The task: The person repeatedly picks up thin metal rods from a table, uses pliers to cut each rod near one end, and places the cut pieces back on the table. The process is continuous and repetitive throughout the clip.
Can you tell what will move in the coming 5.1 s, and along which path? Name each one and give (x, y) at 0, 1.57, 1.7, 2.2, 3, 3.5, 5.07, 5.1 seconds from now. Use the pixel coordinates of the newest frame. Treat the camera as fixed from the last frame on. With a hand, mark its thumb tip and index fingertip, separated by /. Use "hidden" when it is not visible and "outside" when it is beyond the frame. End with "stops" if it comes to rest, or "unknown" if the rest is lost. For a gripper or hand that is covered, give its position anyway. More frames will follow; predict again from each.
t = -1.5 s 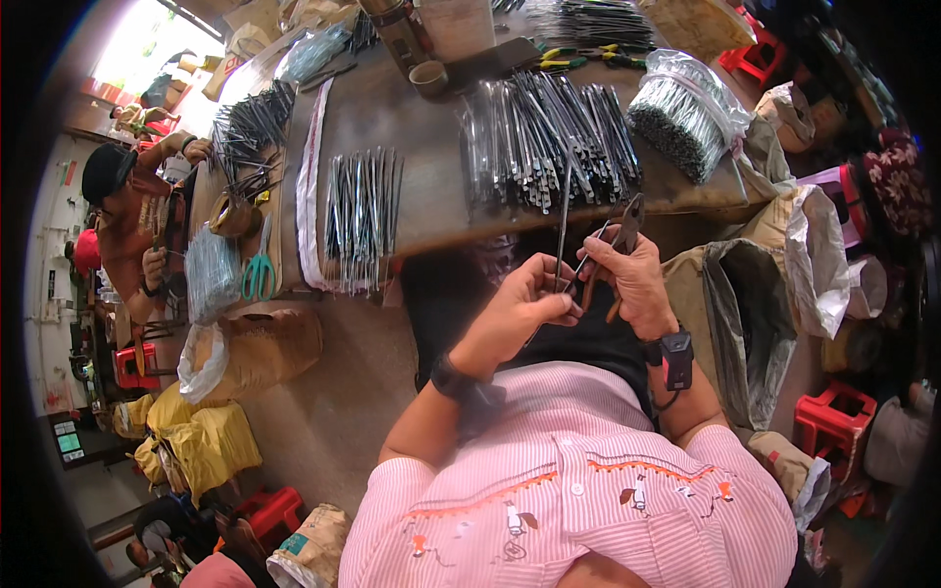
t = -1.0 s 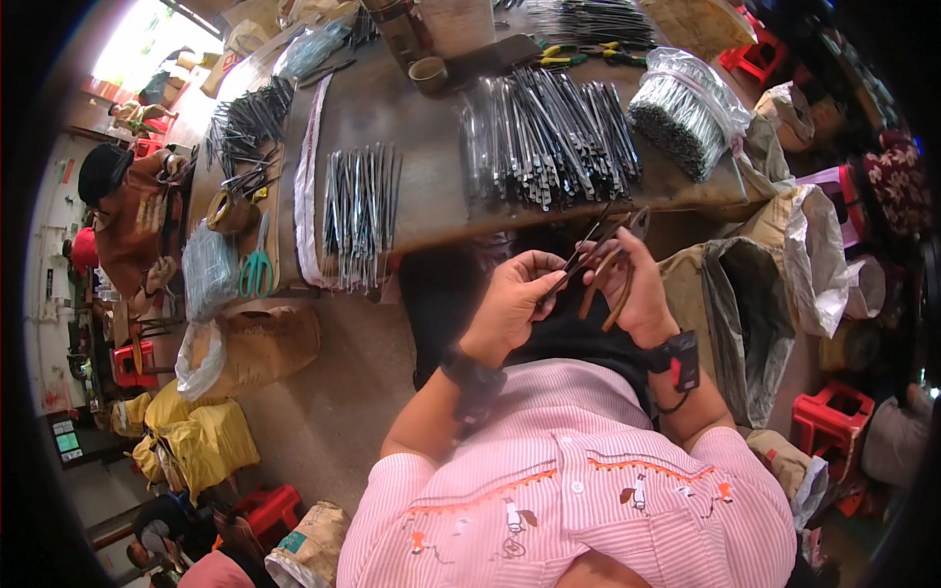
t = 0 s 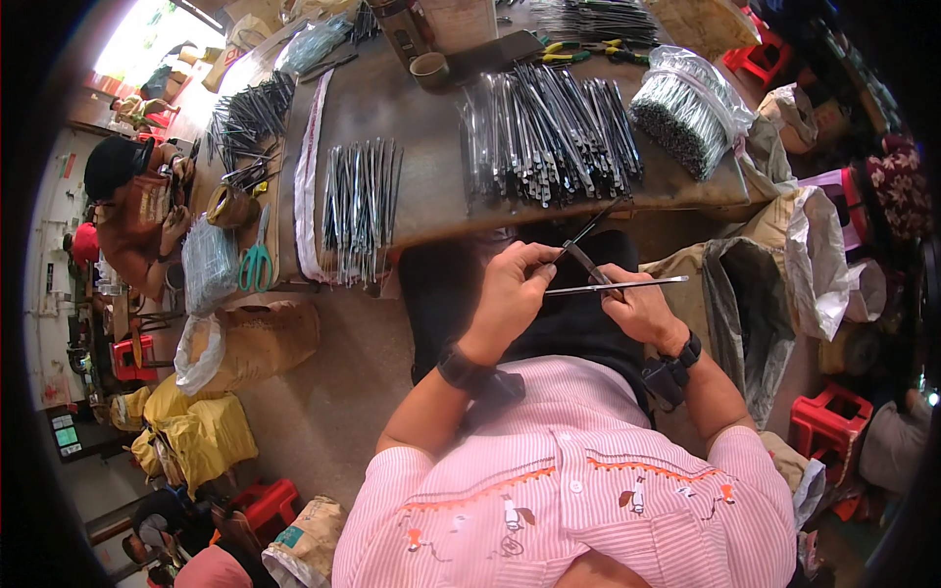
brown-handled pliers: (591, 268) (585, 255) (608, 251) (723, 205) (734, 185) (739, 189) (642, 227) (641, 227)
hinged metal rod: hidden (468, 172) (465, 176) (433, 195) (445, 190) (444, 196) (537, 230) (536, 230)
thin metal rod: hidden hidden hidden hidden hidden (734, 166) (619, 229) (619, 229)
left hand: (551, 270)/(559, 257) (467, 206)/(457, 196) (453, 208)/(448, 200) (414, 236)/(421, 227) (433, 239)/(441, 226) (440, 248)/(444, 234) (556, 272)/(549, 259) (556, 272)/(550, 259)
right hand: (611, 299)/(601, 284) (594, 291)/(570, 272) (614, 290)/(593, 274) (719, 209)/(714, 196) (709, 172)/(714, 179) (714, 177)/(718, 182) (601, 236)/(605, 230) (599, 236)/(604, 231)

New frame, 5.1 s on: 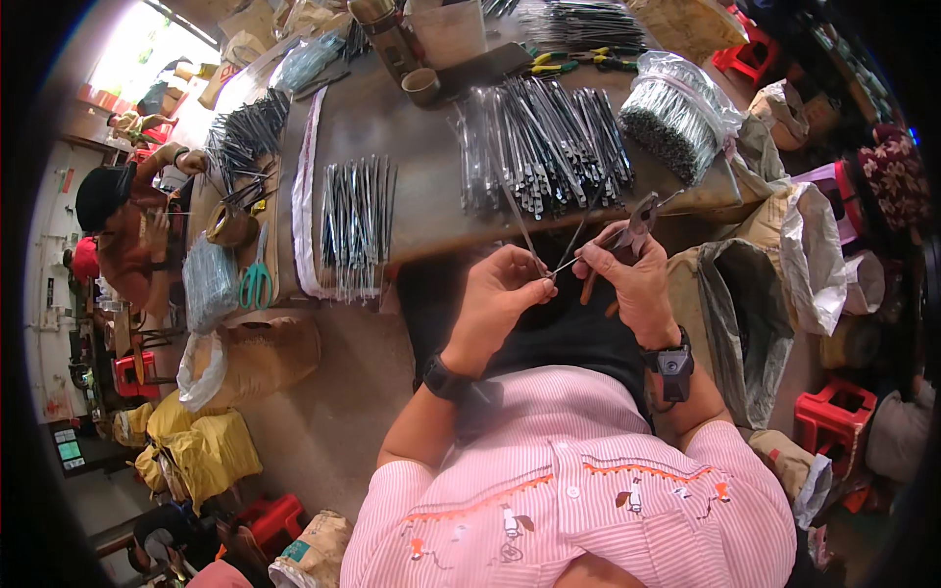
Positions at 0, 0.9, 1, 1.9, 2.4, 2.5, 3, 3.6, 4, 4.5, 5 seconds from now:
brown-handled pliers: (632, 235) (625, 246) (621, 248) (605, 260) (612, 275) (598, 282) (589, 281) (580, 272) (596, 259) (587, 269) (684, 237)
hinged metal rod: (529, 243) (557, 245) (560, 245) (576, 260) (591, 276) (591, 276) (590, 276) (566, 239) (345, 216) hidden hidden
thin metal rod: (610, 238) (586, 262) (583, 264) (579, 260) (588, 242) (588, 243) (587, 243) (569, 236) hidden hidden hidden
left hand: (550, 284)/(543, 270) (561, 316)/(569, 294) (563, 318)/(570, 297) (550, 282)/(546, 279) (549, 279)/(556, 265) (547, 280)/(554, 266) (548, 281)/(557, 266) (530, 282)/(523, 267) (346, 243)/(341, 244) (452, 199)/(437, 197) (442, 213)/(439, 207)
right hand: (591, 246)/(596, 241) (596, 249)/(596, 246) (591, 254)/(591, 248) (579, 261)/(572, 264) (609, 321)/(586, 291) (600, 333)/(579, 294) (605, 306)/(592, 288) (590, 298)/(581, 284) (598, 294)/(583, 277) (589, 306)/(573, 291) (689, 240)/(675, 230)

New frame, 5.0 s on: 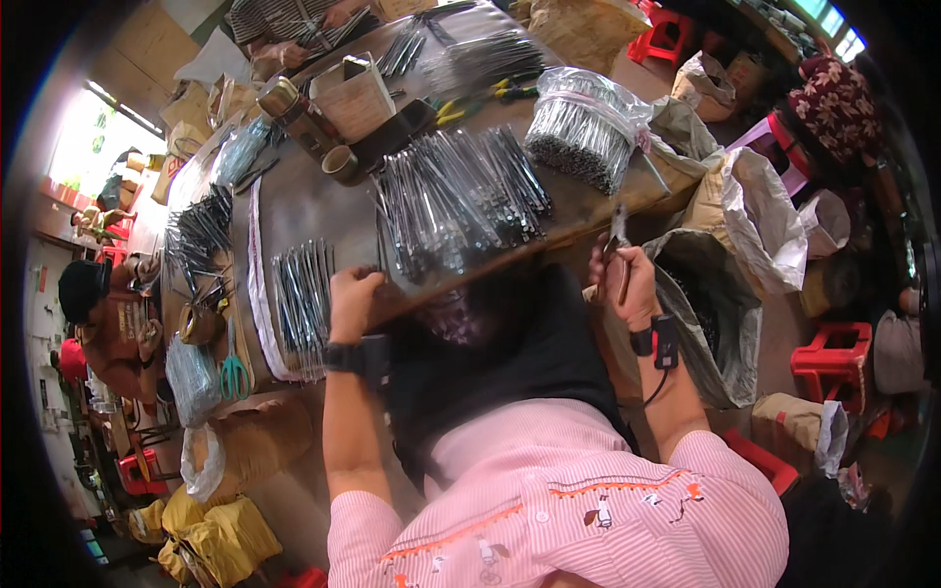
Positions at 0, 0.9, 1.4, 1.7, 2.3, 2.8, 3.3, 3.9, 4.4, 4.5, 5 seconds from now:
brown-handled pliers: (615, 247) (646, 174) (647, 195) (640, 182) (566, 250) (551, 266) (548, 275) (543, 281) (546, 298) (539, 305) (522, 309)
hinged metal rod: (379, 243) (356, 288) (358, 290) (389, 273) (458, 295) (443, 301) (478, 289) (490, 314) (522, 315) (519, 316) (521, 307)
thin metal rod: hidden hidden (634, 169) (630, 172) (522, 275) (511, 281) (516, 305) (510, 295) (510, 281) stops
left hand: (382, 282)/(379, 276) (359, 333)/(357, 319) (366, 341)/(366, 327) (393, 337)/(394, 320) (483, 335)/(476, 322) (475, 334)/(470, 324) (503, 358)/(504, 337) (495, 323)/(491, 324) (487, 325)/(491, 310) stops
right hand: (620, 249)/(604, 243) (622, 179)/(630, 178) (638, 183)/(636, 188) (630, 167)/(626, 173) (530, 261)/(533, 251) (515, 276)/(517, 263) (520, 288)/(517, 274) (520, 284)/(514, 288) (549, 346)/(527, 319) (549, 352)/(525, 320) (546, 332)/(536, 322)

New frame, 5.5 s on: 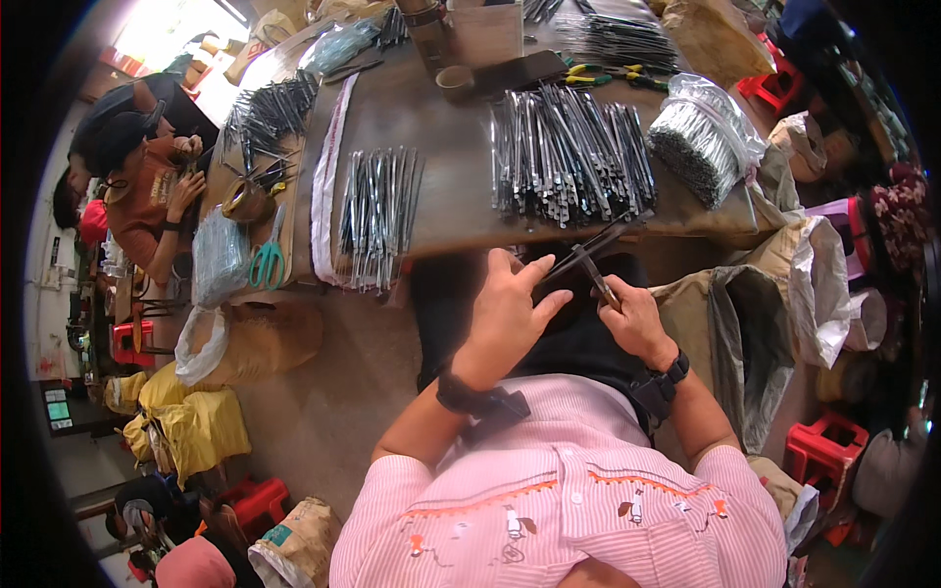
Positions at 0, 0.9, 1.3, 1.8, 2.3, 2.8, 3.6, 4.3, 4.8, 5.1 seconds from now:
brown-handled pliers: (597, 279) (615, 263) (605, 267) (636, 274) (648, 267) (710, 266) (737, 235) (725, 231) (740, 208) (735, 217)
hinged metal rod: (585, 250) (369, 206) hidden hidden hidden hidden hidden hidden hidden hidden
hinged metal rod: hidden hidden hidden (483, 157) (485, 169) (484, 185) (463, 216) (465, 227) (480, 211) (494, 228)
left hand: (558, 292)/(546, 257) (369, 228)/(361, 238) (463, 194)/(446, 192) (473, 194)/(467, 190) (491, 195)/(492, 200) (484, 229)/(486, 215) (464, 271)/(463, 263) (461, 281)/(463, 270) (478, 286)/(477, 269) (491, 287)/(496, 277)
right hand: (608, 305)/(599, 293) (614, 299)/(598, 277) (603, 304)/(585, 280) (633, 310)/(615, 288) (642, 302)/(626, 280) (720, 267)/(703, 251) (723, 218)/(723, 221) (730, 218)/(724, 221) (743, 189)/(738, 189) (738, 201)/(733, 203)

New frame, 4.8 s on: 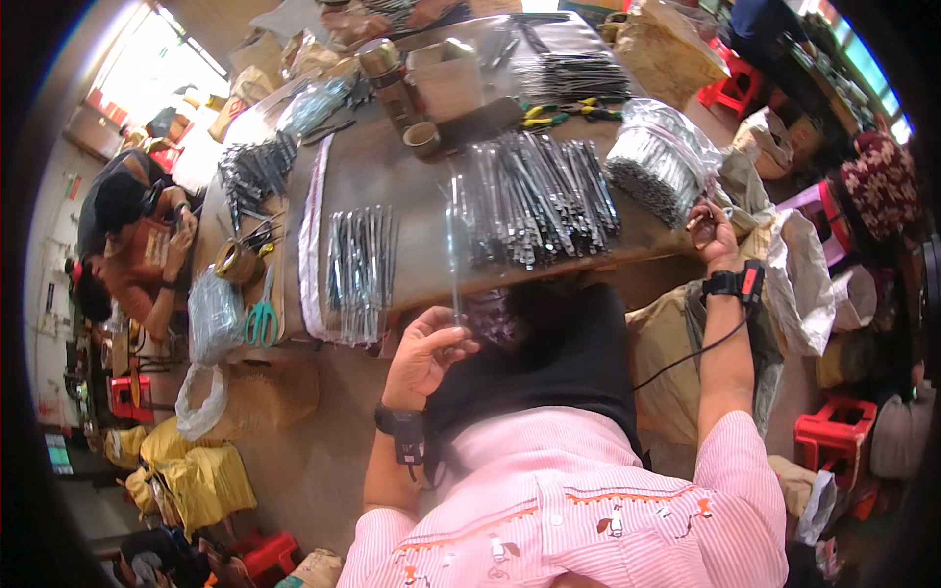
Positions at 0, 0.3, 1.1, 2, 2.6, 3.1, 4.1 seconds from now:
brown-handled pliers: (706, 220) (699, 231) (617, 296) (623, 293) (597, 296) (600, 317) (580, 310)
hinged metal rod: (453, 262) (467, 277) (531, 292) (547, 295) (543, 334) (565, 331) (581, 347)
thin metal rod: (700, 203) (697, 208) (574, 314) (575, 317) (558, 321) (553, 303) (554, 312)
left hand: (458, 331)/(456, 316) (469, 331)/(474, 322) (547, 346)/(539, 336) (548, 356)/(550, 339) (527, 321)/(541, 343) (532, 336)/(536, 321) (538, 331)/(547, 314)
right hand: (706, 201)/(701, 202) (699, 215)/(695, 217) (587, 301)/(595, 296) (601, 284)/(602, 268) (565, 307)/(566, 294) (604, 296)/(582, 296) (558, 308)/(564, 300)

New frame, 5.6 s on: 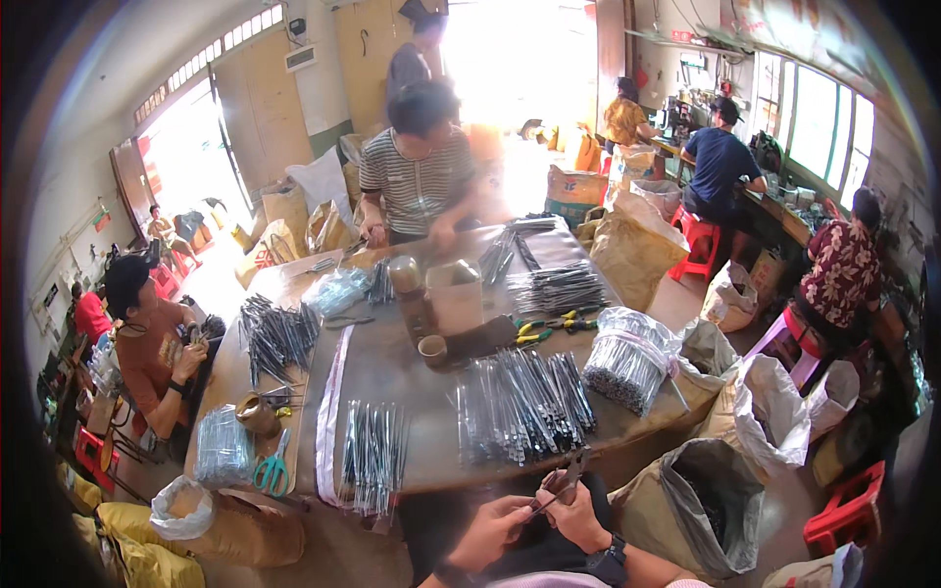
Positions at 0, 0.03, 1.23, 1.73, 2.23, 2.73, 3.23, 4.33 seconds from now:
brown-handled pliers: (565, 482) (566, 483) (570, 482) (574, 484) (552, 504) (548, 507) (549, 509) (523, 506)
hinged metal rod: (553, 498) (554, 499) (555, 507) (542, 498) (553, 503) (550, 504) (554, 505) (482, 477)
thin metal rod: hidden hidden hidden (535, 481) (550, 468) (547, 470) (544, 478) (482, 477)
left hand: (529, 510)/(537, 504) (528, 510)/(537, 504) (531, 512)/(538, 508) (519, 507)/(524, 499) (514, 503)/(520, 490) (512, 506)/(518, 495) (519, 508)/(523, 499) (459, 507)/(456, 492)
right hand: (540, 491)/(545, 486) (540, 492)/(545, 486) (542, 499)/(546, 491) (558, 508)/(551, 488) (558, 533)/(542, 492) (559, 526)/(542, 490) (562, 522)/(556, 516) (535, 529)/(521, 516)

